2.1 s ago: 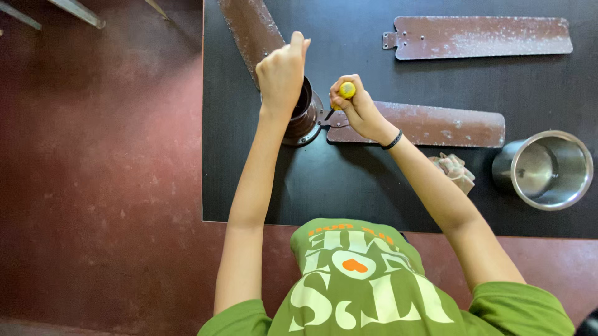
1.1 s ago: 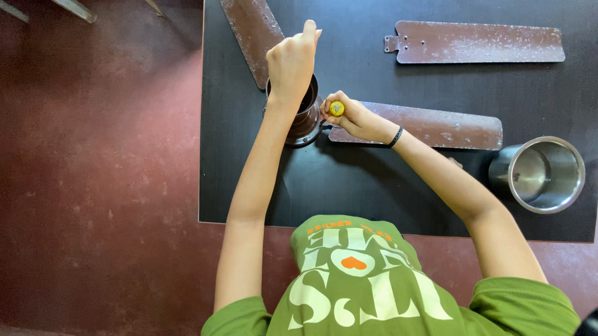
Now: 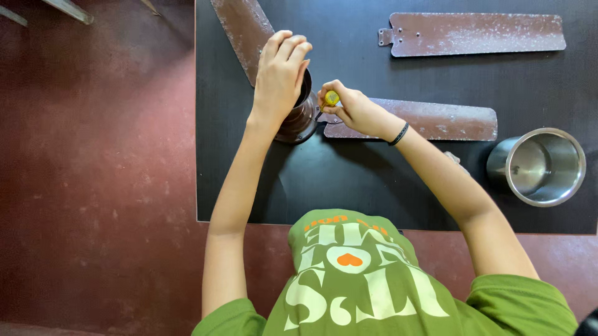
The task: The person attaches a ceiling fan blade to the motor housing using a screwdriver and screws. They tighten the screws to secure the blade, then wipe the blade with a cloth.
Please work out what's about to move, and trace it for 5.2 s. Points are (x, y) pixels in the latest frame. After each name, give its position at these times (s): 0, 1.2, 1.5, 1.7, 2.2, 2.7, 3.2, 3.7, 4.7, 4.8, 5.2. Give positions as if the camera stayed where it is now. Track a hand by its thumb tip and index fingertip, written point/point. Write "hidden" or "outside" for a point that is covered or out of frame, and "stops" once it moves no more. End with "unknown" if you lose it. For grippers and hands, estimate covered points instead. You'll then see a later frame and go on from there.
yellow-handled screwdriver: (329, 102) (369, 126) (357, 131) stops
left hand: (304, 62)/(308, 43) (239, 103)/(225, 89) (291, 120)/(272, 98) (298, 117)/(276, 99) (298, 117)/(280, 100) stops
right hand: (326, 109)/(324, 94) (327, 119)/(327, 110) (317, 125)/(320, 118) (315, 128)/(319, 120) (320, 125)/(320, 121) (321, 126)/(319, 120) (322, 125)/(321, 120) (318, 126)/(319, 118) stops

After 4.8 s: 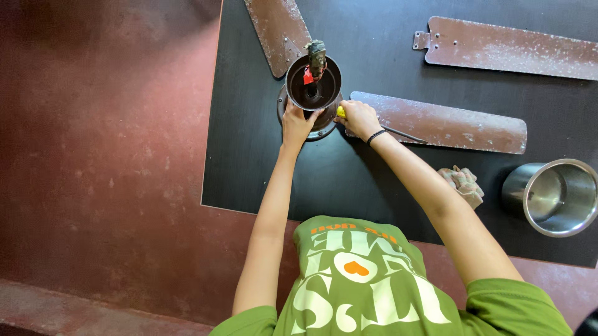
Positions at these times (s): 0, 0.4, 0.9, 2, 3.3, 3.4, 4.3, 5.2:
yellow-handled screwdriver: (377, 125) (378, 127) (378, 128) (381, 124) (364, 96) stops
left hand: (321, 110)/(307, 92) (321, 111)/(308, 94) (321, 110)/(307, 94) (321, 110)/(308, 93) (321, 108)/(304, 90) (321, 107)/(304, 90) (320, 107)/(303, 90) (384, 100)/(376, 76)
right hand: (335, 120)/(344, 111) (336, 121)/(344, 110) (336, 120)/(343, 109) (351, 93)/(364, 87) (360, 90)/(368, 82) (360, 91)/(368, 82) (362, 88)/(372, 79) (359, 101)/(367, 82)

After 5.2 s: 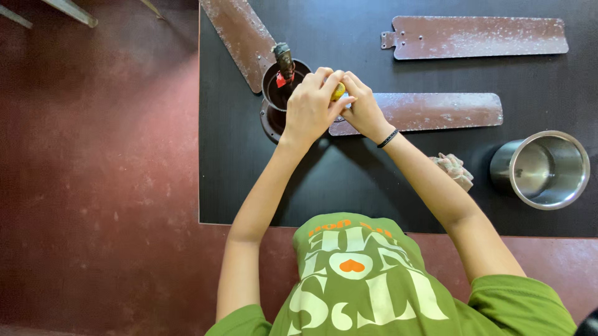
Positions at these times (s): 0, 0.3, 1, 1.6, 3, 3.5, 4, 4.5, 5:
left hand: (350, 96)/(339, 75) (341, 95)/(346, 84) (340, 96)/(337, 88) (340, 99)/(340, 83) (337, 101)/(342, 88) (341, 104)/(341, 88) (339, 99)/(341, 74) (339, 104)/(347, 75) (343, 103)/(343, 75)
right hand: (331, 101)/(335, 82) (335, 105)/(335, 86) (330, 111)/(332, 90) (331, 110)/(331, 91) (331, 110)/(331, 89) (332, 114)/(334, 94) (331, 112)/(333, 86) (332, 112)/(332, 93) (332, 113)/(333, 95)

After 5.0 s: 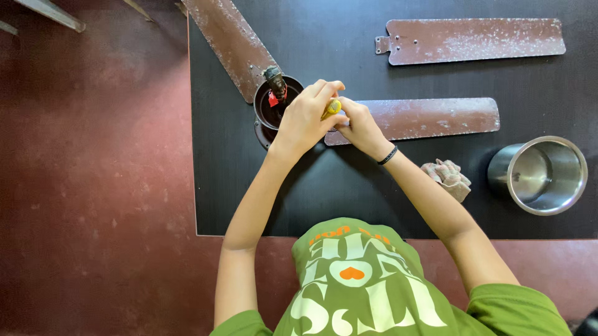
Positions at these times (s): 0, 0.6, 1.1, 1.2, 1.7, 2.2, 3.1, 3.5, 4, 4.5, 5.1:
left hand: (341, 114)/(340, 87) (335, 113)/(341, 90) (336, 113)/(342, 94) (337, 114)/(341, 91) (289, 81)/(288, 57) (289, 82)/(287, 62) (288, 82)/(286, 64) (289, 83)/(286, 66) (287, 84)/(284, 65) (288, 84)/(285, 66) (281, 86)/(285, 68)
right hand: (330, 121)/(330, 103) (329, 118)/(328, 100) (331, 120)/(330, 107) (332, 118)/(330, 104) (333, 120)/(323, 103) (331, 113)/(340, 88) (336, 111)/(336, 80) (325, 112)/(333, 95) (335, 120)/(325, 93) (326, 107)/(339, 97) (332, 114)/(327, 103)

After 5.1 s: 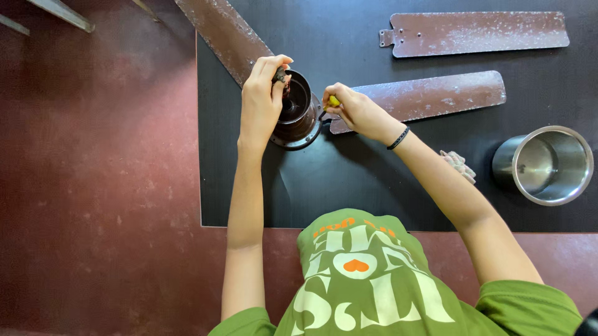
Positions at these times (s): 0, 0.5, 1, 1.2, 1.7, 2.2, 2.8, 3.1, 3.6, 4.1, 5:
yellow-handled screwdriver: (331, 105) (339, 94) (338, 98) (336, 99) (335, 99) (335, 99) (324, 104) (325, 99) (329, 96) (332, 96) (350, 110)
brown ceiling fan motor with two attached blades: (292, 115) (294, 113) (292, 114) (292, 115) (292, 115) (292, 115) (292, 114) (290, 111) (287, 107) (288, 103) (293, 119)
right hand: (333, 107)/(329, 96) (336, 89)/(345, 78) (331, 97)/(341, 81) (330, 98)/(340, 81) (328, 98)/(339, 81) (328, 99)/(338, 82) (330, 108)/(318, 95) (330, 101)/(322, 88) (334, 96)/(332, 82) (337, 95)/(336, 82) (362, 106)/(363, 92)

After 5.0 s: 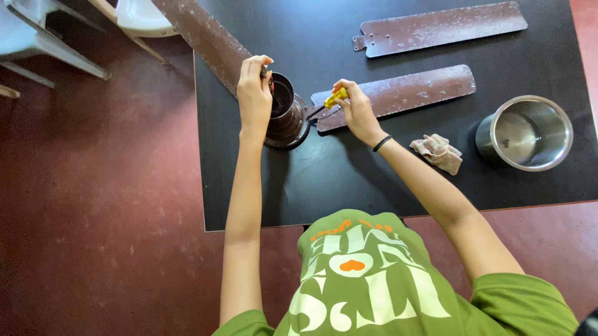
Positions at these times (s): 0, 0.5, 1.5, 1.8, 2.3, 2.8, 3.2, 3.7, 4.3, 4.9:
yellow-handled screwdriver: (330, 102) (397, 94) (395, 112) (383, 114) (376, 123) (369, 130) stops
brown ceiling fan motor with two attached blades: (280, 113) (285, 112) (293, 113) (290, 112) (290, 110) stops
left hand: (268, 71)/(268, 60) (268, 63)/(268, 50) (277, 67)/(272, 61) (275, 66)/(266, 61) (275, 64)/(263, 57) (270, 62)/(258, 54) (267, 65)/(251, 50) (269, 65)/(251, 48) (351, 84)/(347, 68) (415, 133)/(412, 130)
right hand: (340, 99)/(339, 85) (425, 83)/(436, 68) (426, 103)/(431, 96) (412, 104)/(415, 98) (403, 110)/(407, 105) (390, 133)/(396, 125) (391, 130)/(395, 122) (395, 127)/(398, 122) (402, 123)/(405, 118) (451, 148)/(451, 136)

